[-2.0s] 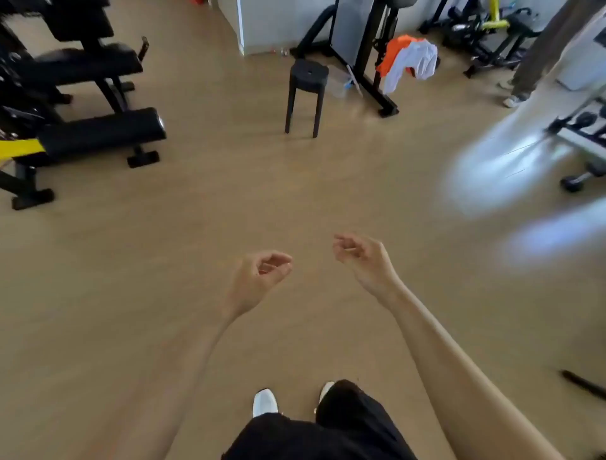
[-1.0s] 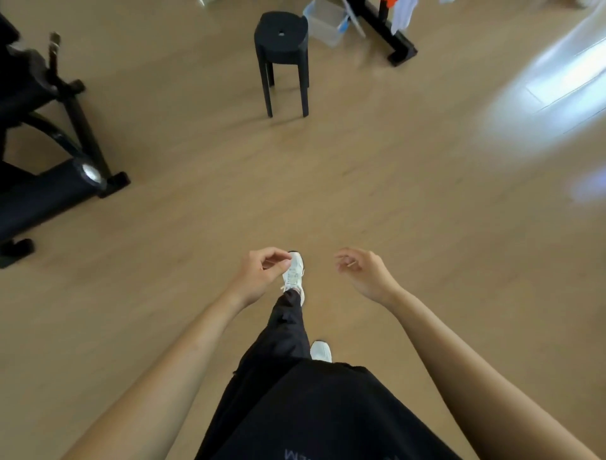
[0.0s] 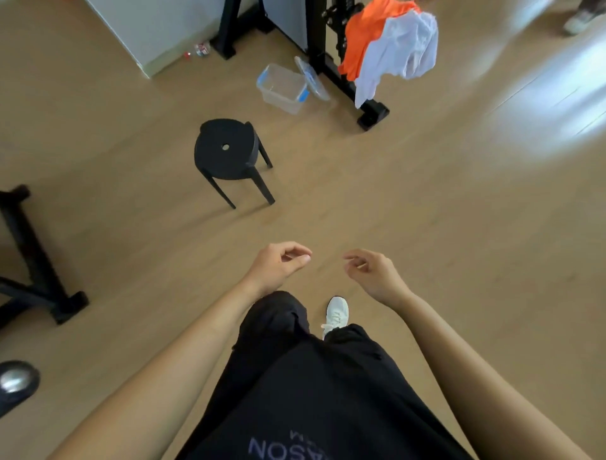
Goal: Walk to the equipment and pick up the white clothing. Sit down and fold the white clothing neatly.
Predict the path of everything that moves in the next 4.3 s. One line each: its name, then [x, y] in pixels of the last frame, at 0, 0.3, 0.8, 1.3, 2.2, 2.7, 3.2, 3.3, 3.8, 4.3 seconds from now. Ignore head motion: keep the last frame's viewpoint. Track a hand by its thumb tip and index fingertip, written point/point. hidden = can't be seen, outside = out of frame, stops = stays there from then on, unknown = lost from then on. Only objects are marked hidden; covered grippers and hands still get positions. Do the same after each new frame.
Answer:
white tank top: [401, 51] [401, 51] [401, 51] [401, 51] [411, 41] [412, 5] outside outside outside outside
left hand: [308, 258]/[311, 257] [303, 175]/[307, 175] [308, 59]/[311, 64] outside [401, 4]/[397, 6] outside outside outside outside outside
right hand: [350, 267]/[344, 261] [354, 176]/[351, 175] [348, 73]/[346, 76] [385, 9]/[383, 15] [397, 19]/[411, 23] outside outside outside outside outside

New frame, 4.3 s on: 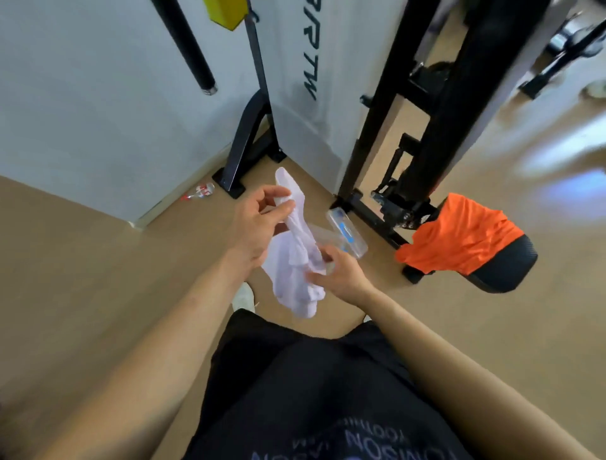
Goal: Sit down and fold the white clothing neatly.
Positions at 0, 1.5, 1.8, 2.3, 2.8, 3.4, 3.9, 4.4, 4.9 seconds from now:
white tank top: [293, 254] [292, 284] [299, 302] [289, 289] [264, 273] [275, 272] [278, 267] [284, 278] [290, 296]
left hand: [292, 206]/[289, 196] [250, 276]/[253, 276] [294, 298]/[293, 293] [280, 285]/[280, 288] [233, 248]/[229, 254] [220, 249]/[216, 244] [214, 248]/[214, 253] [243, 250]/[240, 255] [282, 270]/[285, 273]
right hand: [307, 273]/[311, 255] [307, 267]/[308, 270] [291, 278]/[292, 278] [304, 288]/[309, 278] [304, 278]/[305, 283] [323, 258]/[320, 253] [337, 247]/[335, 247] [323, 248]/[322, 251] [280, 276]/[282, 272]

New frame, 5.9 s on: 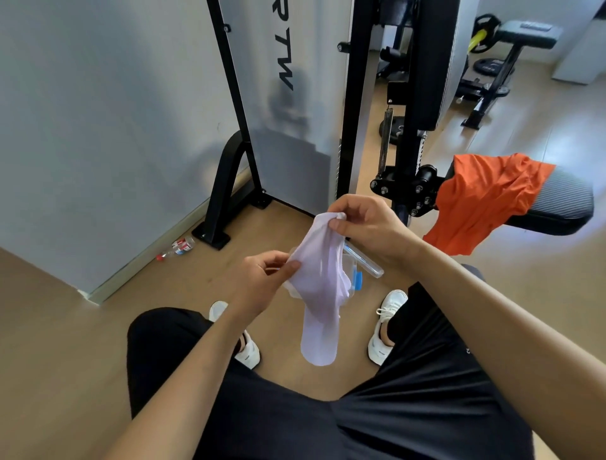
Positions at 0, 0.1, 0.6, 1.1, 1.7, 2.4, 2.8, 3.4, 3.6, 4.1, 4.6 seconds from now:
white tank top: [320, 285] [320, 284] [303, 272] [297, 251] [306, 253] [329, 240] [332, 244] [294, 286] [303, 281] [320, 313] [306, 318]
left hand: [297, 263]/[298, 263] [289, 258]/[287, 264] [264, 202]/[262, 210] [270, 198]/[270, 206] [290, 188]/[306, 186] [328, 260]/[325, 259] [309, 271]/[306, 272] [286, 247]/[287, 244] [281, 256]/[288, 250] [310, 298]/[309, 274] [301, 290]/[294, 272]
right hand: [334, 222]/[328, 222] [342, 225]/[335, 224] [334, 225]/[310, 218] [333, 202]/[313, 190] [303, 193]/[297, 184] [348, 166]/[344, 144] [384, 170]/[384, 156] [323, 275]/[321, 260] [319, 274]/[325, 247] [326, 282]/[321, 268] [306, 311]/[304, 283]

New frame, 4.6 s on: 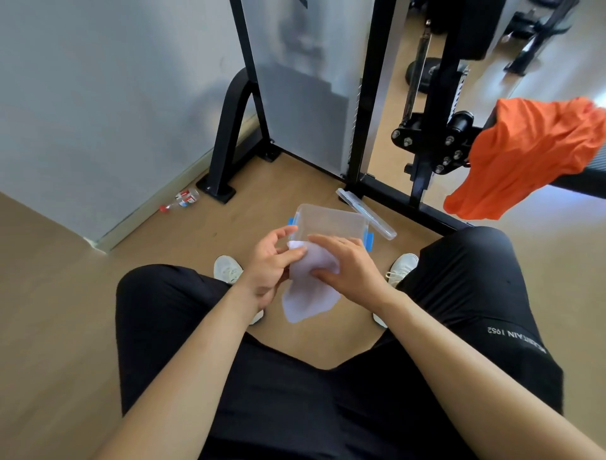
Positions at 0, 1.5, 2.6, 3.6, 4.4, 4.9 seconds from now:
white tank top: [309, 280] [349, 244] [304, 244] [319, 274] [303, 281] [318, 273]
left hand: [305, 248]/[298, 229] [305, 255]/[292, 270] [307, 241]/[304, 247] [308, 269]/[309, 246] [307, 261]/[296, 250] [302, 273]/[292, 259]
right hand: [309, 272]/[309, 241] [417, 186]/[415, 185] [310, 277]/[297, 248] [331, 250]/[343, 252] [325, 271]/[308, 254] [337, 265]/[320, 246]

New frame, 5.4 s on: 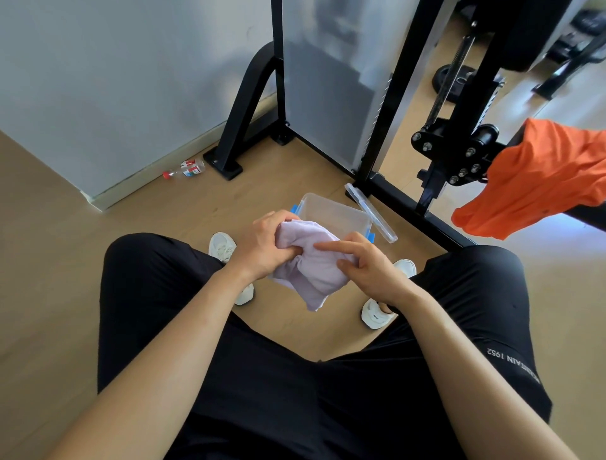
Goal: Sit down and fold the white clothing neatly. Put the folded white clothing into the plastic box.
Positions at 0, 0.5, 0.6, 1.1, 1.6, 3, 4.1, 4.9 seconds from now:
white tank top: [312, 263] [321, 262] [326, 256] [339, 252] [338, 246] [322, 212] [309, 224] [314, 219]
left hand: [298, 251]/[299, 228] [319, 259]/[320, 226] [321, 263]/[323, 230] [333, 282]/[345, 263] [305, 234]/[313, 237] [323, 212]/[319, 208] [297, 227]/[293, 213] [335, 183]/[340, 176]
right hand: [345, 262]/[317, 245] [340, 259]/[324, 238] [342, 256]/[329, 235] [340, 235]/[348, 228] [339, 248]/[349, 225] [323, 210]/[325, 203] [309, 231]/[315, 219] [379, 162]/[380, 154]

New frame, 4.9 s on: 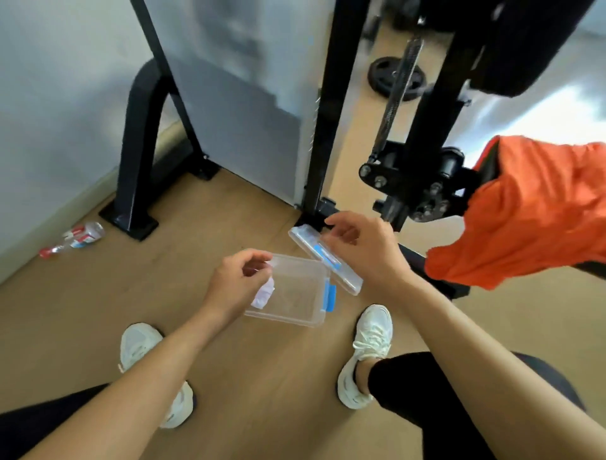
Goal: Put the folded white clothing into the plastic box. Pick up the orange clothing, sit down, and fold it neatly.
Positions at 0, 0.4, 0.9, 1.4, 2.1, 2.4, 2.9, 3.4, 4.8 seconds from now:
orange garment: [530, 209] [530, 209] [534, 206] [440, 231] outside outside [231, 422] outside outside
left hand: [269, 272]/[273, 262] [438, 252]/[443, 241] [507, 223]/[495, 230] [381, 205]/[380, 217] outside/[271, 443] outside [125, 434]/[132, 450] outside/[271, 452] outside
right hand: [327, 238]/[326, 224] [532, 237]/[556, 210] [573, 245]/[570, 237] [499, 295]/[499, 281] [258, 438]/[248, 442] outside [298, 443]/[295, 437] outside outside

